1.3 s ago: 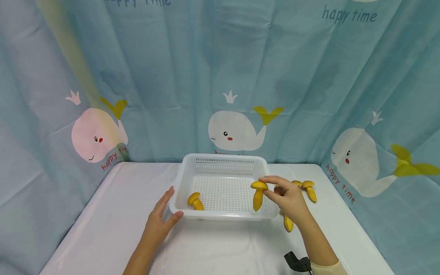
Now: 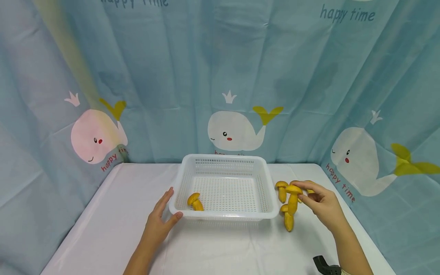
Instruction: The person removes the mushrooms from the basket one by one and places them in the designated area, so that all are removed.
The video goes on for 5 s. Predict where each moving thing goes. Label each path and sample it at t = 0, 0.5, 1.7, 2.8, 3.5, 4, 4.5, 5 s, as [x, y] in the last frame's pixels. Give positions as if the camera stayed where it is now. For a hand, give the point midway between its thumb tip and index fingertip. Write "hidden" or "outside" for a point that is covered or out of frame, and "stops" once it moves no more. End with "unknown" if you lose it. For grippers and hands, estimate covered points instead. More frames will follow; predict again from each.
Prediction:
yellow mushroom: [293, 199] [297, 201] [309, 204] [308, 211] stops
right hand: [294, 192] [298, 193] [305, 196] [303, 203] [303, 205] [304, 204] [304, 200] [305, 194]

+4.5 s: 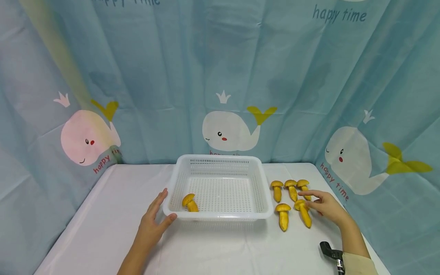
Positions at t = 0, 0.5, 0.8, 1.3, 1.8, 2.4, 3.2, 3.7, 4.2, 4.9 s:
right hand: [299, 200] [300, 193] [295, 189] [281, 184] [263, 170] [226, 154] [198, 165] [186, 178] [181, 185] [182, 196]

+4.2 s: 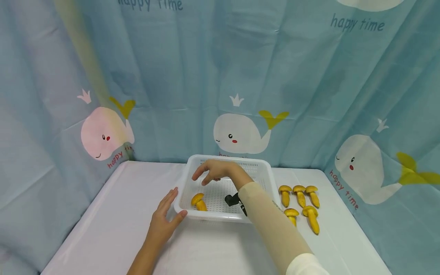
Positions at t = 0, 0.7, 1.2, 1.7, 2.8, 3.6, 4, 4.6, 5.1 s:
yellow mushroom: [200, 204] [200, 204] [200, 204] [200, 204] [199, 189] [205, 175] [210, 175] [222, 176] [243, 177]
right hand: [192, 184] [192, 195] [193, 197] [192, 200] [194, 182] [201, 168] [207, 168] [220, 169] [243, 170]

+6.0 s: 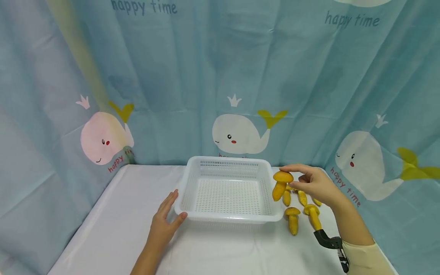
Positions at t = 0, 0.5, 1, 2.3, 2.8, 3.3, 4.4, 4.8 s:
yellow mushroom: [280, 185] [303, 192] [318, 198] [332, 213] [331, 217] stops
right hand: [283, 178] [305, 185] [321, 189] [330, 205] [328, 209] stops

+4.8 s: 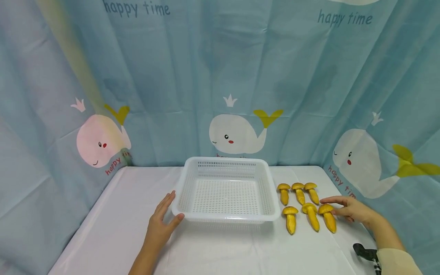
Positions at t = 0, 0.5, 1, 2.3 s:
right hand: [325, 208] [325, 207] [322, 202] [310, 198]

